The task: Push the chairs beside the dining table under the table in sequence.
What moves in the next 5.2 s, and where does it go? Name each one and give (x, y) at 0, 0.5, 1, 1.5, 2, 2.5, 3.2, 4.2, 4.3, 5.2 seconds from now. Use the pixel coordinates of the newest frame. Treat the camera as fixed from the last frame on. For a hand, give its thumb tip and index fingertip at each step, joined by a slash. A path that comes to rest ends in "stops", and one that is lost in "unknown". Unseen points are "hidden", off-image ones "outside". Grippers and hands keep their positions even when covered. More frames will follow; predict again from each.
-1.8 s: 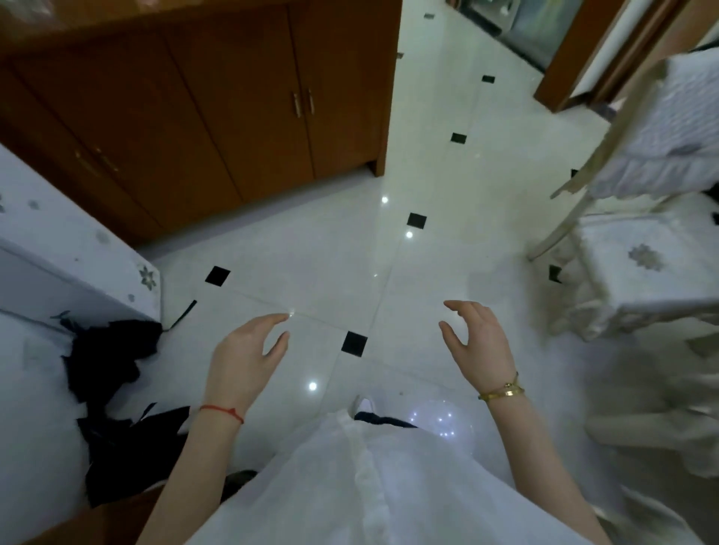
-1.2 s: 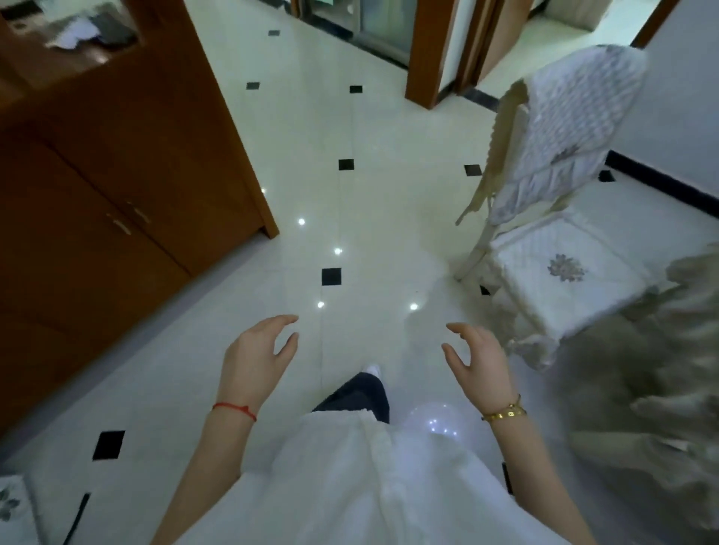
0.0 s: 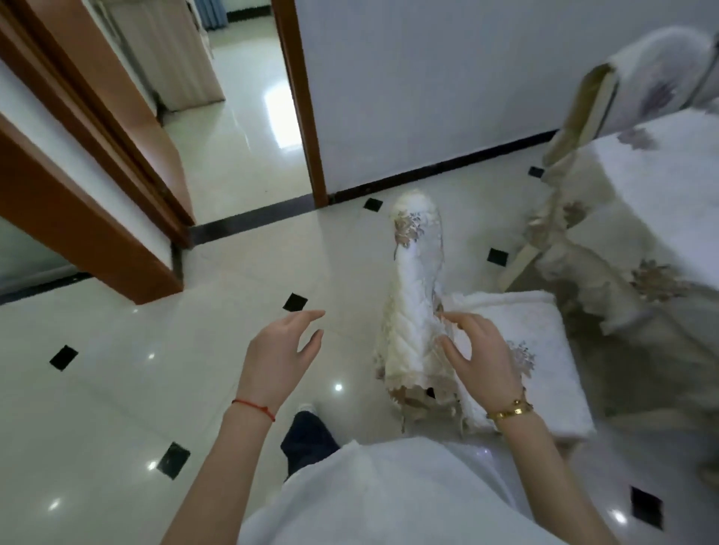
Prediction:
dining chair with white quilted cover: (455, 331) (455, 331) (455, 331) (455, 350) (457, 347) (468, 351) (537, 333) (557, 325) (559, 326) (566, 331)
left hand: (318, 336)/(320, 317) (358, 241)/(372, 232) (394, 238)/(414, 232) (391, 241)/(420, 243) (395, 239)/(420, 242) (412, 255)/(436, 255) (544, 255)/(558, 250) (606, 246)/(611, 242) (608, 246)/(611, 242) (616, 256)/(622, 249)
right hand: (442, 340)/(445, 320) (400, 310)/(425, 304) (399, 276)/(427, 279) (389, 263)/(419, 275) (394, 262)/(419, 275) (414, 280)/(440, 293) (561, 281)/(581, 286) (628, 268)/(640, 271) (628, 269)/(640, 271) (641, 278)/(655, 278)

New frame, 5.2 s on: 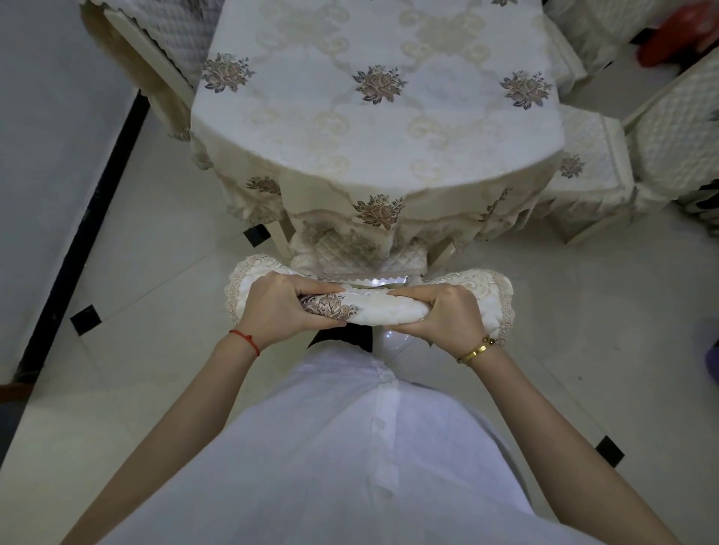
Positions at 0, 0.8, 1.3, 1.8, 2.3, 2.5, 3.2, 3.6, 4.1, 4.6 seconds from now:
dining chair with white quilted cover: (365, 292) (471, 263) stops
left hand: (345, 321)/(340, 287) (351, 322)/(356, 295) (423, 400)/(441, 375) (655, 479)/(655, 452) outside outside outside outside outside outside
right hand: (384, 323)/(389, 291) (468, 355)/(474, 336) (537, 533)/(556, 516) outside outside outside outside outside outside outside

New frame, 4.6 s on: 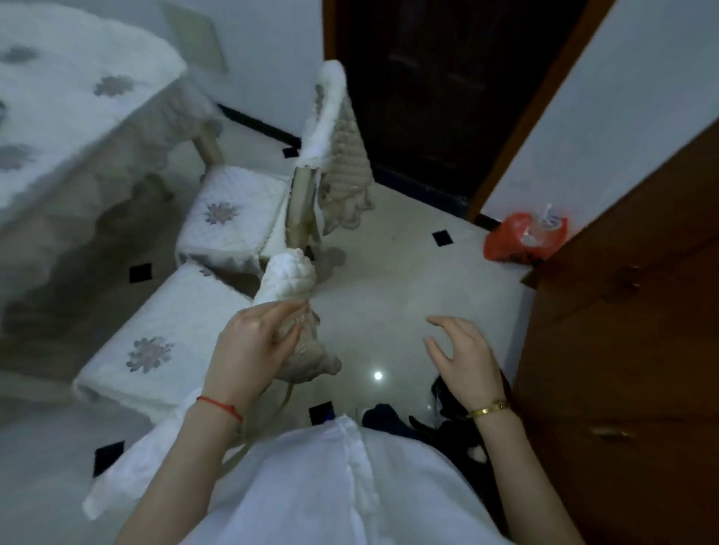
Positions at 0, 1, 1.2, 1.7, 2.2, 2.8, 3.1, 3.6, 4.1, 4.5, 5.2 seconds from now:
dining chair with white quilted cover: (197, 371) (216, 354) (219, 356) (217, 354) (161, 328) (96, 293) (72, 285) (73, 285) (91, 292) stops
left hand: (296, 331)/(303, 308) (233, 388)/(197, 373) (229, 385)/(202, 368) (217, 384)/(189, 369) (122, 333)/(102, 323) (20, 283)/outside outside outside (44, 280)/(21, 262) (206, 247)/(199, 232) (428, 125)/(423, 121)
right hand: (429, 340)/(430, 322) (257, 350)/(231, 326) (253, 354)/(226, 333) (238, 354)/(218, 334) (147, 309)/(135, 295) (51, 257)/(33, 242) (18, 245)/(2, 232) (4, 239)/outside (156, 226)/(148, 214) (317, 209)/(311, 196) (496, 138)/(494, 129)

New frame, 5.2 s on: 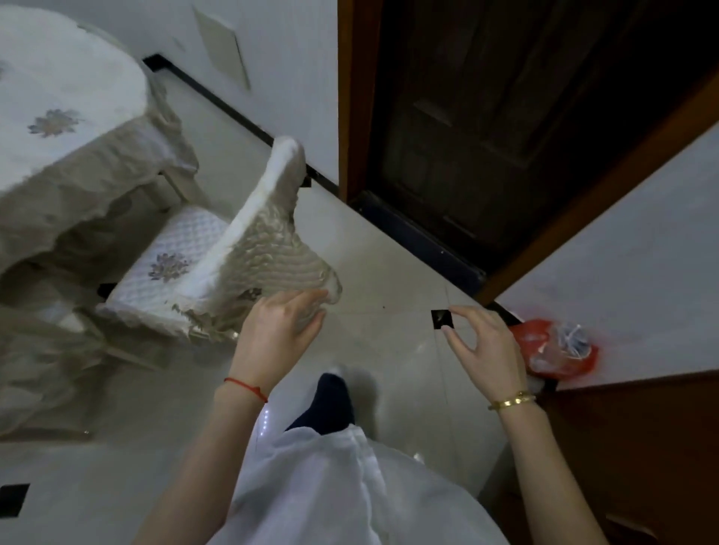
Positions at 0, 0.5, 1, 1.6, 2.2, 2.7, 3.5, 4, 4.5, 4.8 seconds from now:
dining chair with white quilted cover: (230, 264) (230, 264) (230, 264) (230, 264) (237, 258) (222, 262) (147, 233) (143, 230) (146, 230) (131, 224)
left hand: (320, 313)/(322, 298) (338, 161)/(336, 147) (318, 138)/(306, 125) (267, 193)/(242, 187) (248, 227)/(225, 220) (213, 230)/(193, 224) (62, 186)/(44, 176) (40, 166)/(20, 158) (36, 145)/(23, 146) (15, 130)/(8, 134)
right hand: (446, 331)/(450, 312) (423, 170)/(422, 158) (386, 112)/(379, 104) (305, 142)/(284, 128) (266, 199)/(247, 190) (233, 206)/(224, 196) (75, 158)/(80, 154) (52, 140)/(57, 137) (66, 136)/(64, 131) (43, 120)/(45, 119)

